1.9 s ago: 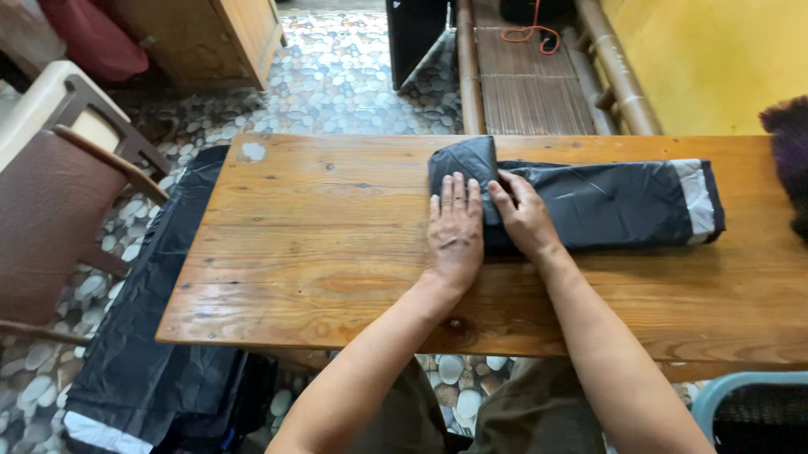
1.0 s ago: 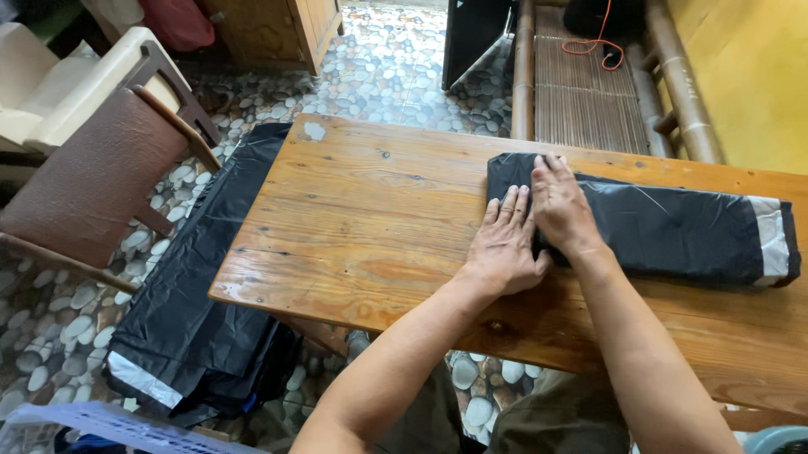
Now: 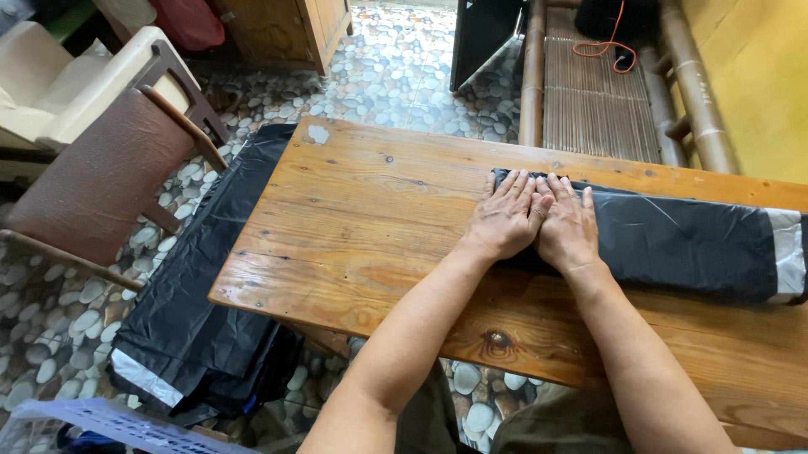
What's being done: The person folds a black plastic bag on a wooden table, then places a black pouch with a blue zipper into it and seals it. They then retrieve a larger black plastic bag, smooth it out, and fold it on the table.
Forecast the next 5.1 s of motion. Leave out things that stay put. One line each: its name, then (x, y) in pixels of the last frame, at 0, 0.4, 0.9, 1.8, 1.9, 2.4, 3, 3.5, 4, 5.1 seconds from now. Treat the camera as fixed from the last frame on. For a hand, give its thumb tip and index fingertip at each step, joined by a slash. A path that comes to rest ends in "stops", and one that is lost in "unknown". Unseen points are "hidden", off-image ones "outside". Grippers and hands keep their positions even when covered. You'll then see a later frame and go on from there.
black plastic bag with a silver stripe: (644, 240) (641, 236) (643, 235) (639, 236) (638, 238) (630, 233) (623, 235) (622, 236) (622, 234) (627, 238)
left hand: (553, 200)/(533, 182) (512, 190)/(492, 184) (535, 186)/(509, 181) (527, 189)/(502, 185) (526, 189)/(499, 185) (522, 192)/(487, 173) (551, 217)/(544, 195) (549, 219)/(555, 188) (526, 195)/(538, 170) (519, 174)/(505, 176)
right hand: (532, 199)/(538, 181) (535, 195)/(539, 178) (544, 196)/(550, 170) (552, 185)/(571, 160) (587, 175)/(603, 153) (539, 210)/(544, 195) (587, 224)/(598, 202) (591, 229)/(604, 207) (538, 193)/(553, 180) (548, 200)/(566, 181)

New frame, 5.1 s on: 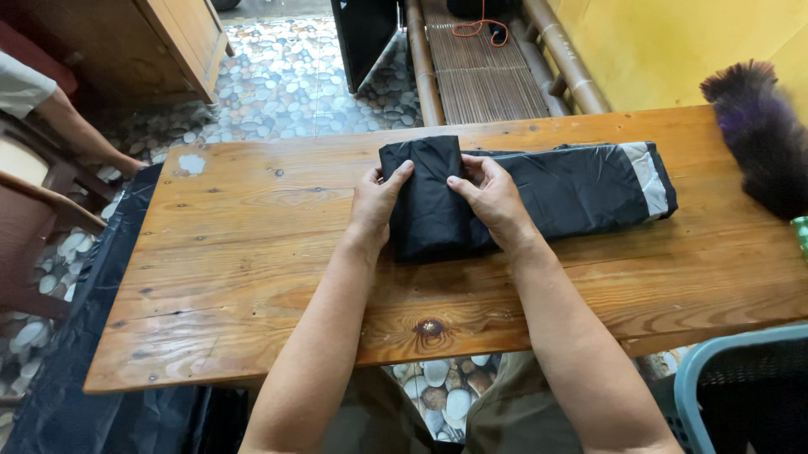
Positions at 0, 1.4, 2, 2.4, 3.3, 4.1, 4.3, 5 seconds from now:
left hand: (410, 159)/(400, 165) (411, 150)/(408, 160) (403, 149)/(401, 160) (414, 147)/(412, 161) (423, 177)/(377, 144) (440, 189)/(446, 165) (445, 194)/(445, 168) (464, 196)/(453, 171)
right hand: (444, 178)/(456, 155) (446, 166)/(452, 153) (443, 169)/(447, 157) (452, 164)/(457, 153) (428, 188)/(442, 159) (443, 180)/(441, 166) (447, 180)/(443, 166) (499, 176)/(512, 160)

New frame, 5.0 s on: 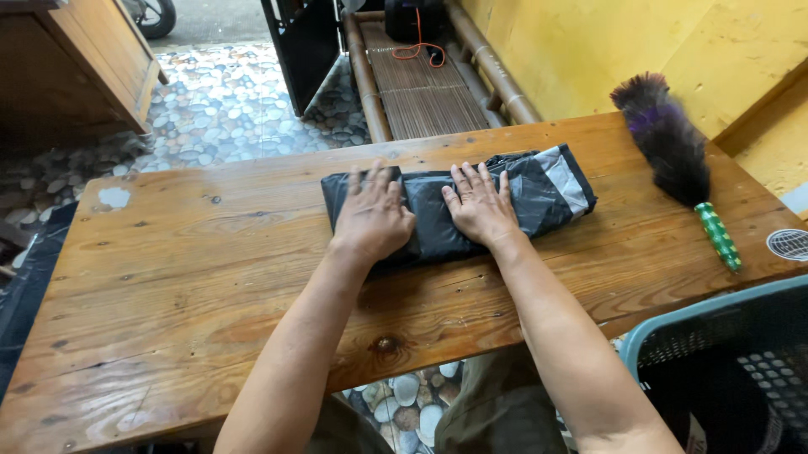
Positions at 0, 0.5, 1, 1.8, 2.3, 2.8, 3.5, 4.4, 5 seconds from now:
left hand: (409, 210)/(397, 187) (429, 220)/(412, 189) (431, 221)/(411, 190) (419, 201)/(404, 177) (393, 183)/(385, 161) (389, 178)/(394, 167) (406, 201)/(394, 175) (411, 212)/(399, 181) (413, 216)/(397, 187)
right hand: (443, 188)/(454, 172) (462, 174)/(470, 161) (491, 169)/(505, 160) (452, 213)/(447, 204) (400, 263)/(409, 221) (394, 255)/(405, 222) (407, 254)/(408, 239) (414, 242)/(417, 220) (405, 252)/(404, 241)

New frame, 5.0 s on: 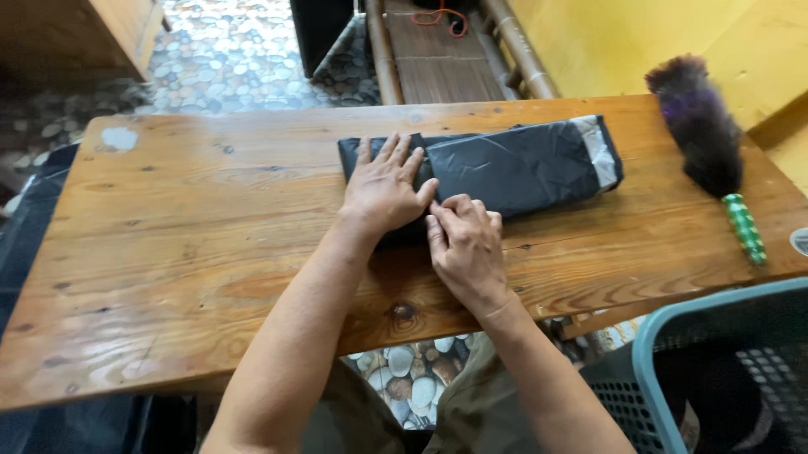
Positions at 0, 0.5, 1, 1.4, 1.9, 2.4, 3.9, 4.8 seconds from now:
black plastic bag with a silver stripe: (480, 174) (470, 183) (469, 181) (465, 178) (469, 175) (470, 177) (420, 183) (419, 178)
left hand: (437, 183)/(421, 152) (437, 182)/(419, 153) (434, 183)/(416, 155) (431, 179)/(414, 153) (430, 181)/(413, 154) (432, 183)/(415, 151) (429, 190)/(412, 153) (442, 187)/(439, 170)
right hand: (429, 219)/(427, 207) (499, 162)/(514, 145) (580, 156)/(618, 145) (561, 166)/(565, 181) (529, 162)/(550, 168) (532, 163)/(555, 160) (481, 216)/(458, 156) (469, 223)/(439, 185)

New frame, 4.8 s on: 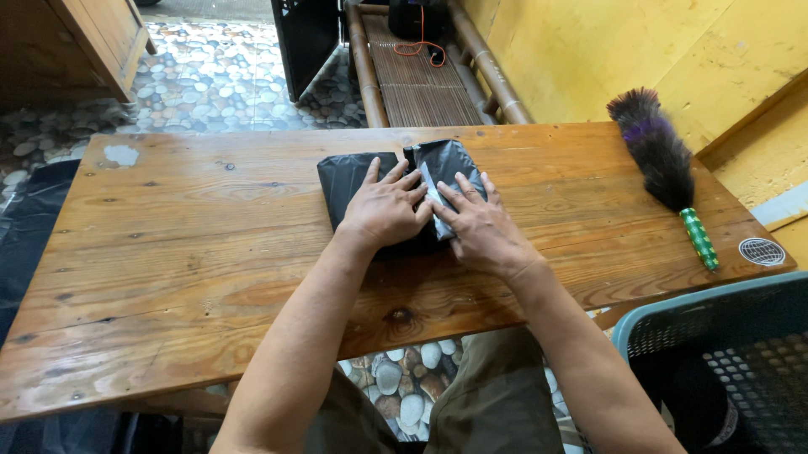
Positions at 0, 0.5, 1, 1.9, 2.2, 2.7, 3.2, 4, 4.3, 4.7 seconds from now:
left hand: (433, 203)/(429, 189) (433, 208)/(426, 186) (434, 206)/(423, 181) (434, 207)/(423, 184) (434, 206)/(421, 184) (435, 207)/(427, 177) (442, 208)/(433, 169) (440, 216)/(428, 185) (444, 213)/(429, 180) (431, 208)/(428, 190)
right hand: (458, 237)/(429, 202) (465, 207)/(495, 212) (485, 182)/(477, 204) (488, 224)/(487, 181) (497, 229)/(484, 193) (505, 229)/(483, 184) (497, 232)/(458, 178) (433, 179)/(431, 157) (431, 186)/(435, 164) (438, 179)/(438, 151)

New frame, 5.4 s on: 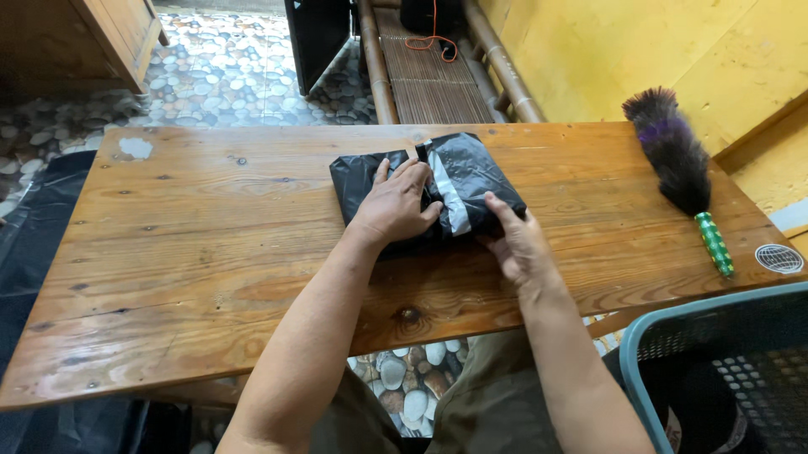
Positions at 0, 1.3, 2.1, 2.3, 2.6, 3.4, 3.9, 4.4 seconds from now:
black plastic bag with a silver stripe: (427, 192) (394, 191) (398, 175) (411, 158) (427, 153) (451, 173) (460, 193) (446, 203)
left hand: (441, 209)/(428, 187) (412, 142)/(391, 159) (389, 118)/(369, 141) (388, 102)/(372, 122) (398, 107)/(391, 120) (459, 166)/(408, 151) (453, 158)/(429, 165) (449, 153)/(416, 142)
right hand: (486, 192)/(494, 194) (416, 234)/(416, 181) (412, 252)/(389, 201) (418, 194)/(438, 167) (423, 198)/(453, 195) (478, 152)/(542, 84) (473, 144)/(488, 147) (484, 143)/(484, 181)

